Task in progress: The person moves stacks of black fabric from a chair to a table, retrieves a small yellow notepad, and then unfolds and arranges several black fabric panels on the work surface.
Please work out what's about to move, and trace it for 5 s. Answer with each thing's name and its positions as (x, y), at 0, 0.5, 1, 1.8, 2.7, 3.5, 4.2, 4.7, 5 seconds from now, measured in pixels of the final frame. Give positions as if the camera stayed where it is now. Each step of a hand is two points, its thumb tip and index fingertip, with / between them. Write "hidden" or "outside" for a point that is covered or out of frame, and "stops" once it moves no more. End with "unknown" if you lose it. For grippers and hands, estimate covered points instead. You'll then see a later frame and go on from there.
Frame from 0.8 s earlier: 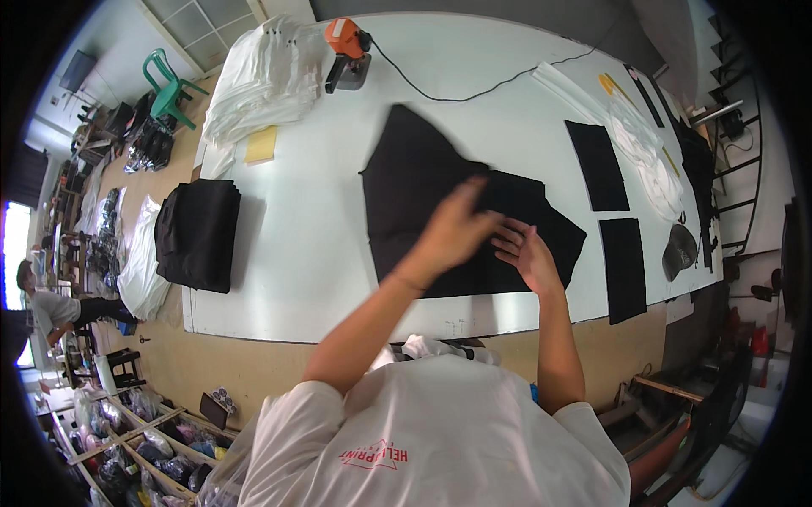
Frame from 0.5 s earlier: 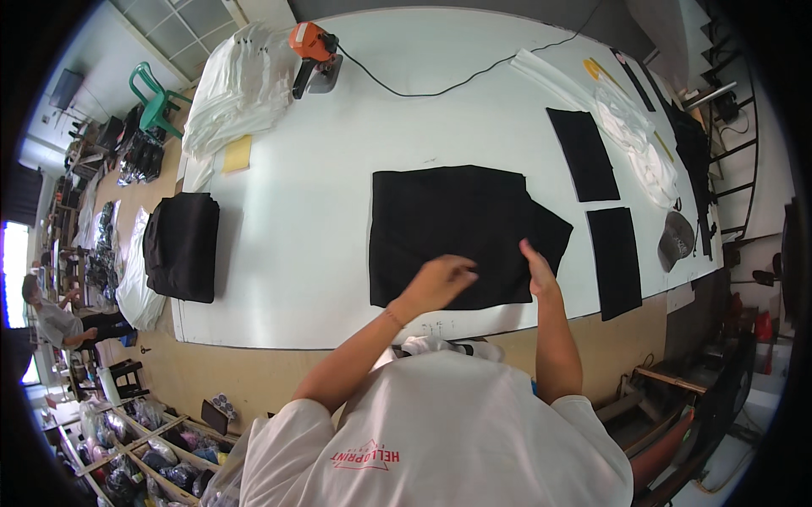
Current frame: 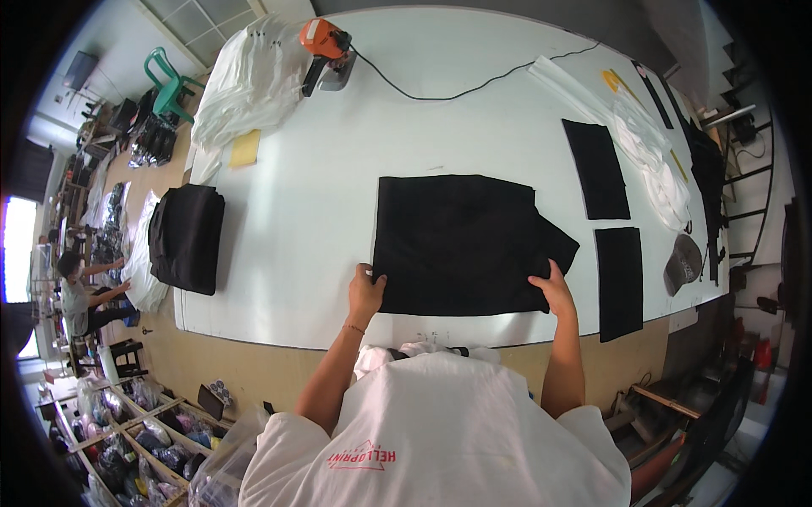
black fabric panel: (457, 245) (453, 244) (406, 239) (313, 250) (363, 154) (383, 235) (327, 98) (317, 155) (370, 247)
left hand: (383, 275)/(370, 269) (393, 186)/(380, 180) (320, 200)/(313, 200) (263, 244)/(260, 250) (267, 48)/(254, 54) (330, 296)/(324, 290) (213, 45)/(203, 59) (226, 118)/(212, 122) (307, 305)/(299, 309)
right hand: (532, 271)/(540, 258) (437, 322)/(434, 326) (438, 306)/(439, 306) (389, 305)/(409, 278) (524, 48)/(527, 52) (461, 301)/(460, 298) (604, 75)/(605, 69) (587, 168)/(586, 162) (478, 327)/(480, 323)

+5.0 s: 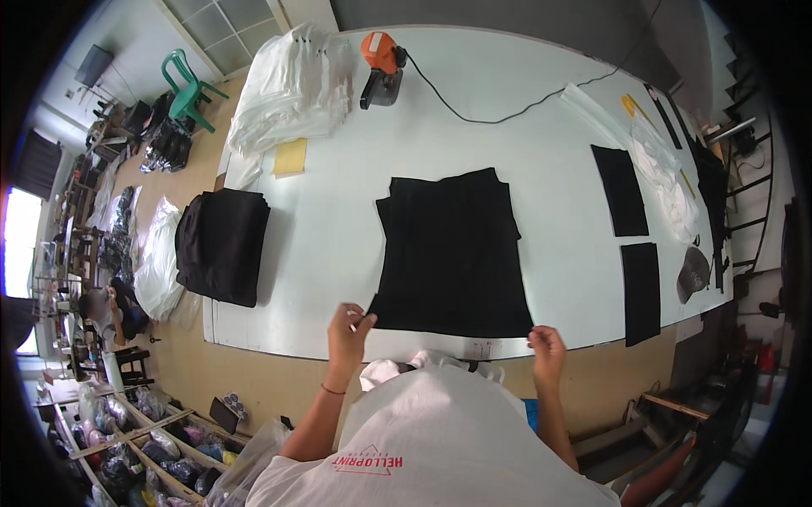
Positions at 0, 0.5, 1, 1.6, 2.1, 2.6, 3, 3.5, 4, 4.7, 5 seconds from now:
black fabric panel: (452, 260) (458, 226) (453, 228) (477, 213) (636, 306) (653, 293) (642, 290) stops
folded black fabric panel: (384, 217) (384, 217) (384, 217) (384, 217) (384, 217) (384, 217) (384, 217) (451, 229) (427, 262) (429, 276) (451, 276)
left hand: (372, 317)/(363, 321) (393, 181)/(385, 184) (392, 258)/(383, 262) (384, 154)/(386, 157) (633, 221)/(629, 226) (626, 244)/(619, 245) (545, 258)/(544, 252) (399, 263)/(386, 266) (390, 265)/(388, 260) (376, 268)/(378, 263) (386, 284)/(386, 279)
right hand: (533, 333)/(533, 330) (539, 209)/(537, 206) (500, 268)/(507, 277) (526, 248)/(525, 239) (636, 359)/(632, 352) (631, 345)/(630, 342) (610, 325)/(612, 322) (505, 239)/(514, 236) (497, 286)/(499, 285) (492, 302)/(491, 297) (491, 292)/(486, 288)

